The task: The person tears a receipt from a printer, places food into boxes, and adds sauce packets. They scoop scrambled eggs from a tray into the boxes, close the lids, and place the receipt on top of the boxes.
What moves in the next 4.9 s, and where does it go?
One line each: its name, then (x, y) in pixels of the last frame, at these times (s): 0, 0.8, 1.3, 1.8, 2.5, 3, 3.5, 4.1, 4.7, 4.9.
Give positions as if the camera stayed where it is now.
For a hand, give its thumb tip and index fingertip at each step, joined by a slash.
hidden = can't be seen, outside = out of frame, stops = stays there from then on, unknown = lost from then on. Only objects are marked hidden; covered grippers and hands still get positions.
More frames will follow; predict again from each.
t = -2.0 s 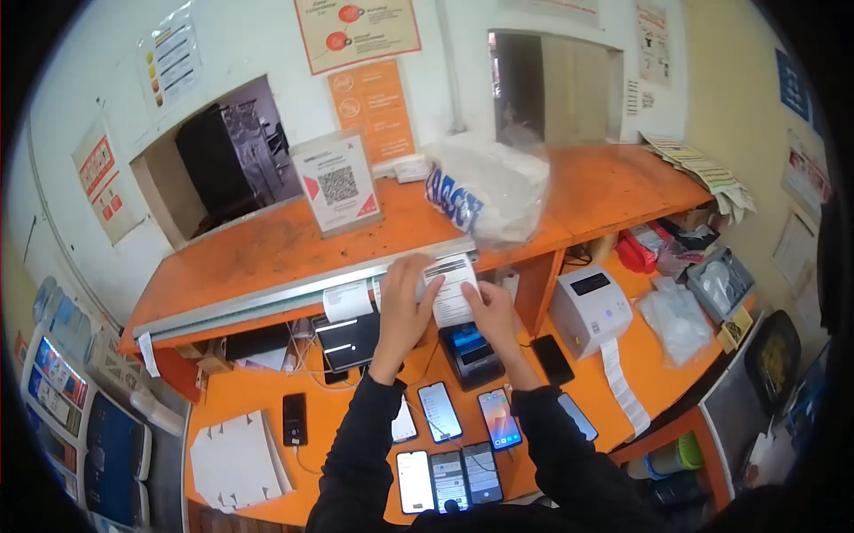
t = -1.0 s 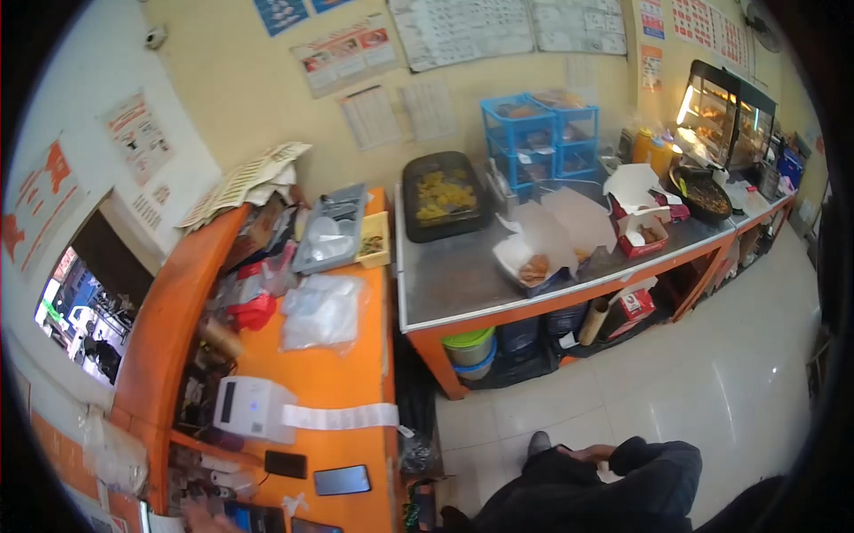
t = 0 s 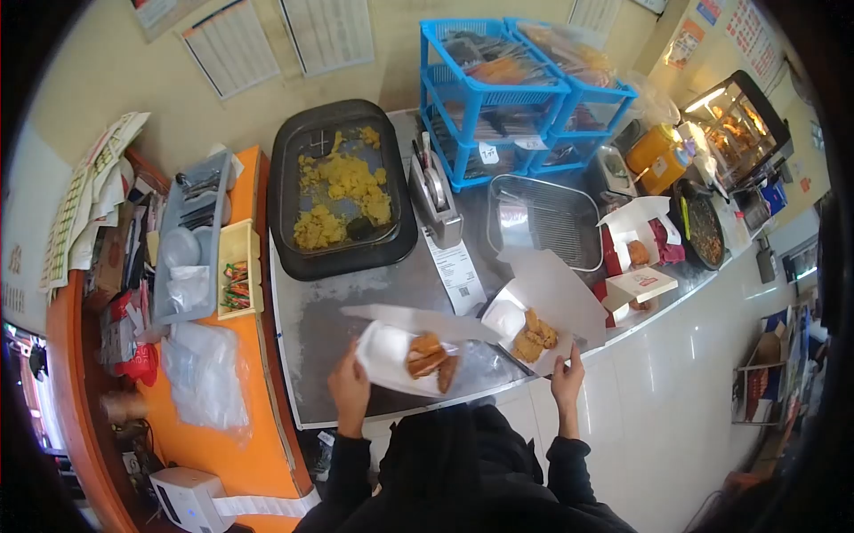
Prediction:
orange Mang Katsu meal box: (411, 354) (371, 352) stops
orange Mang Katsu meal box: (530, 329) (466, 338) stops
brown sauce packet: hidden hidden (584, 70) (588, 66) (503, 294) (461, 296) (421, 320) (329, 373) (346, 340) (350, 340)
brown sauce packet: hidden hidden hidden hidden hidden (583, 72) (599, 60) (479, 308) (441, 325) (441, 325)
left hand: (355, 363)/(356, 341) (330, 379)/(322, 361) (342, 385)/(325, 367) (349, 382)/(331, 365) (497, 289)/(496, 275) (450, 291)/(465, 283) (428, 323)/(429, 310) (333, 369)/(330, 356) (346, 356)/(340, 332) (352, 358)/(347, 337)
right hand: (561, 356)/(572, 340) (618, 114)/(614, 101) (598, 58)/(596, 54) (605, 51)/(601, 45) (515, 245)/(503, 244) (590, 68)/(588, 57) (615, 44)/(609, 43) (488, 275)/(488, 281) (449, 336)/(437, 328) (489, 327)/(492, 303)

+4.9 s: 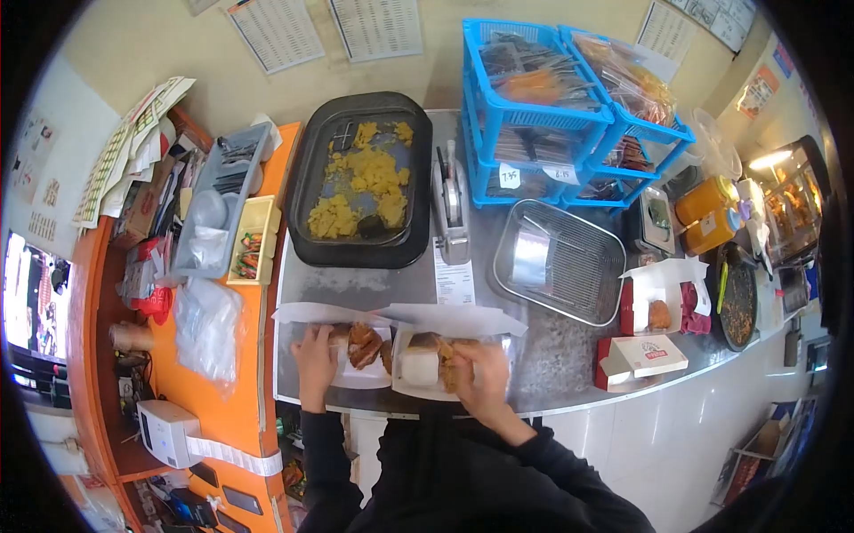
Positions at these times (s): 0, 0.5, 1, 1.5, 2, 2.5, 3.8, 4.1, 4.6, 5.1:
brown sauce packet: (334, 333) (353, 334) (353, 334) hidden hidden hidden hidden hidden hidden hidden
green sauce packet: hidden hidden hidden hidden hidden hidden (411, 366) (347, 336) (337, 330) (337, 330)
green sauce packet: hidden hidden hidden hidden hidden hidden (457, 374) (483, 358) stops
left hand: (331, 350)/(331, 331) (326, 350)/(331, 331) (327, 348)/(328, 326) (311, 333)/(310, 330) (428, 367)/(405, 357) (447, 374)/(415, 354) (343, 362)/(323, 347) (348, 364)/(327, 347) (321, 357)/(318, 353) (253, 253)/(269, 251)
right hand: (456, 364)/(462, 343) (488, 366)/(496, 351) (484, 369)/(494, 350) (714, 142)/(709, 138) (676, 128)/(676, 125) (690, 123)/(690, 118) (402, 369)/(398, 349) (341, 344)/(334, 329) (588, 334)/(585, 333) (560, 289)/(561, 281)

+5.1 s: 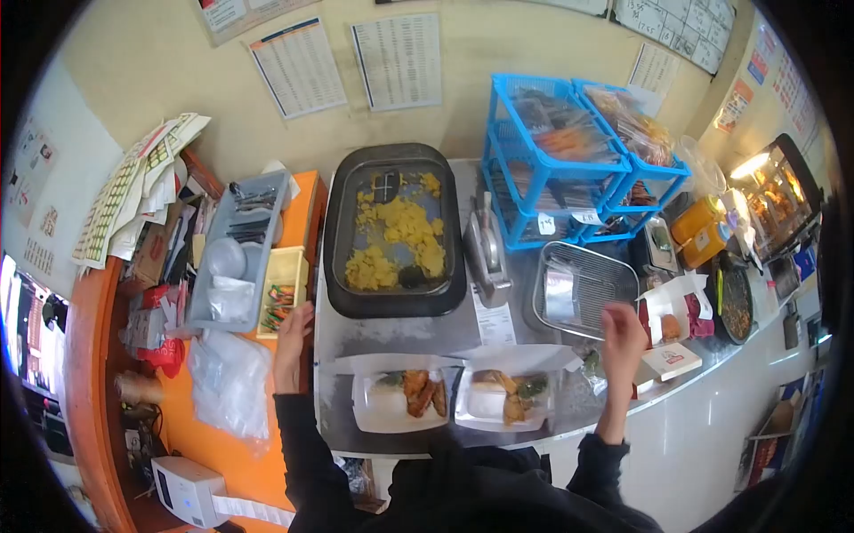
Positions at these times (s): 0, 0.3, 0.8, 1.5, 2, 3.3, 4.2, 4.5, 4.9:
dark translucent tray lid: (395, 229) (396, 228) (382, 133) (385, 96) stops
black scoop: (410, 276) (410, 276) (410, 276) (372, 253) (357, 273) (534, 401) (486, 402) (491, 389) (388, 252)
left hand: (297, 306)/(310, 304) (326, 273)/(328, 277) (265, 166)/(279, 163) (317, 269)/(322, 263) (320, 270)/(328, 254) (416, 429)/(441, 429) (444, 445)/(454, 424) (433, 456)/(449, 436) (328, 285)/(328, 272)
right hand: (605, 316)/(604, 309) (439, 248)/(460, 264) (465, 235)/(463, 229) (380, 268)/(382, 265) (356, 280)/(353, 277) (552, 431)/(549, 419) (487, 432)/(489, 426) (503, 416)/(508, 407) (401, 260)/(397, 249)

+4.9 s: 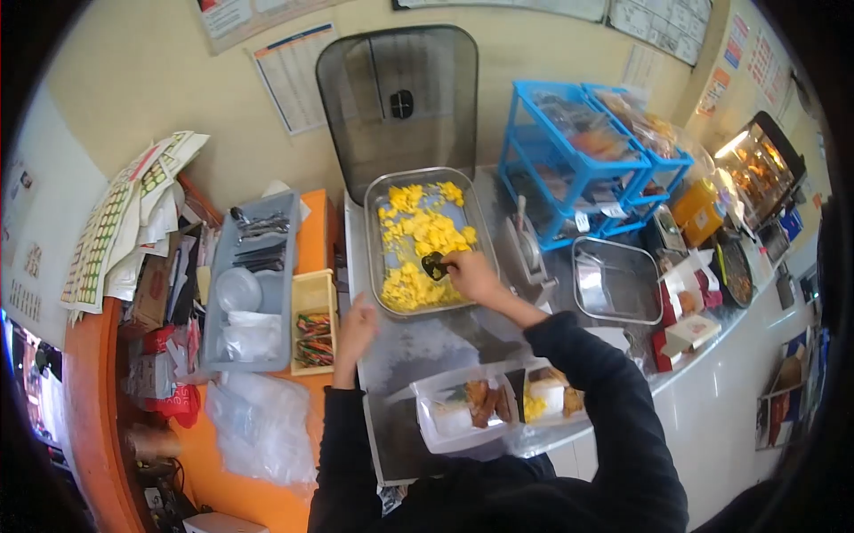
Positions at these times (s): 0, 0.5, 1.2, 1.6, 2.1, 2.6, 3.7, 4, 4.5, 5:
orange Mang Katsu meal box: (467, 409) (467, 409) (467, 409) (467, 409) (467, 409) (467, 409) (452, 420) (438, 413) (429, 399) (426, 404)
black scoop: (434, 265) (405, 297) (424, 278) (452, 261) (461, 419) (452, 416) (454, 281) stops
left hand: (369, 307)/(365, 293) (386, 306)/(372, 291) (382, 307)/(368, 291) (321, 362)/(326, 347) (406, 456)/(412, 422) (404, 455)/(411, 423) (423, 442)/(414, 418) (417, 445)/(400, 433) (410, 416)/(387, 401) (402, 419)/(393, 413)
right hand: (451, 271)/(445, 261) (420, 310)/(412, 304) (427, 270)/(419, 271) (479, 279)/(466, 273) (482, 448)/(476, 435) (473, 442)/(468, 429) (477, 423)/(473, 407) (453, 425)/(454, 392) (449, 391)/(464, 362) (457, 392)/(470, 375)

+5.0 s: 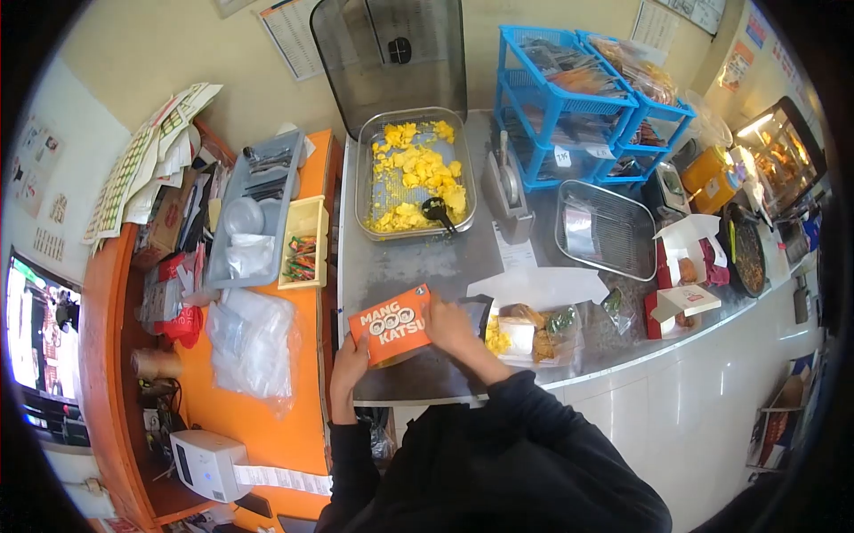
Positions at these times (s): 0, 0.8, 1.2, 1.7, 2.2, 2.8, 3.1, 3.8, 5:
orange Mang Katsu meal box: (394, 325) (397, 320) (394, 323) (390, 305) stops
orange Mang Katsu meal box: (532, 330) (532, 330) (532, 330) (524, 331) (521, 331) (526, 330) (517, 335) (520, 334) (435, 347)
left hand: (364, 333)/(361, 329) (385, 355)/(382, 317) (393, 359)/(402, 335) (460, 317)/(452, 298) (505, 336)/(484, 314) (515, 324)/(487, 315) (504, 334)/(480, 312) (512, 368)/(532, 337) (455, 378)/(455, 353)
right hand: (419, 313)/(436, 299) (430, 333)/(416, 313) (434, 343)/(427, 333) (553, 308)/(557, 313) (550, 332)/(573, 315) (561, 328)/(581, 320) (557, 337)/(568, 324) (556, 366)/(560, 354) (523, 299)/(532, 276)

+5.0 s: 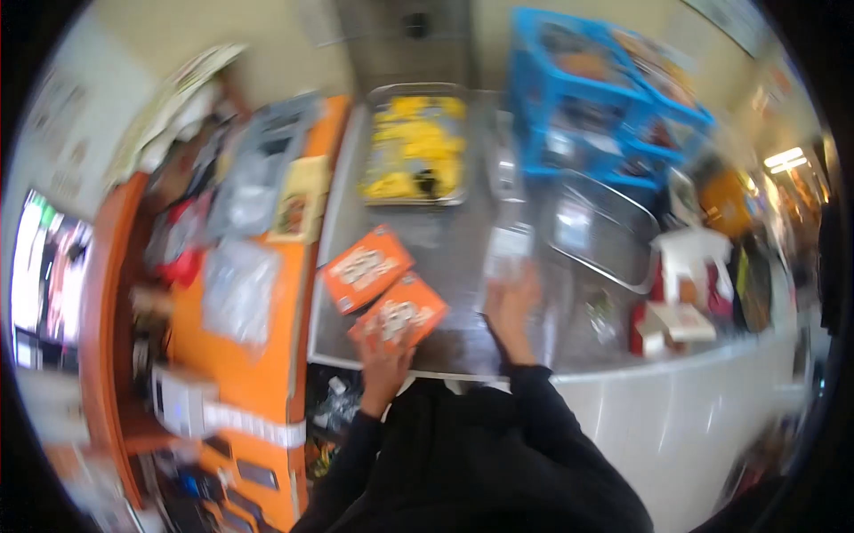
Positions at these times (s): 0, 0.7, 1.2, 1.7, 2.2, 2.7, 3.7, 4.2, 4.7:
small white order label: hidden hidden (308, 442) (273, 445) (267, 449) (259, 450) (359, 341) (415, 328) (412, 336)
left hand: (412, 349)/(413, 324) (280, 448)/(279, 467) (298, 438)/(297, 444) (272, 454)/(271, 449) (266, 454)/(265, 449) (264, 452)/(260, 447) (281, 415)/(262, 415) (413, 341)/(396, 320) (413, 340)/(392, 323)
right hand: (496, 283)/(509, 260) (330, 410)/(321, 407) (280, 421)/(272, 413) (268, 437)/(255, 431) (259, 439)/(243, 435) (252, 449)/(243, 446) (364, 354)/(364, 348) (423, 347)/(420, 341) (405, 341)/(388, 308)

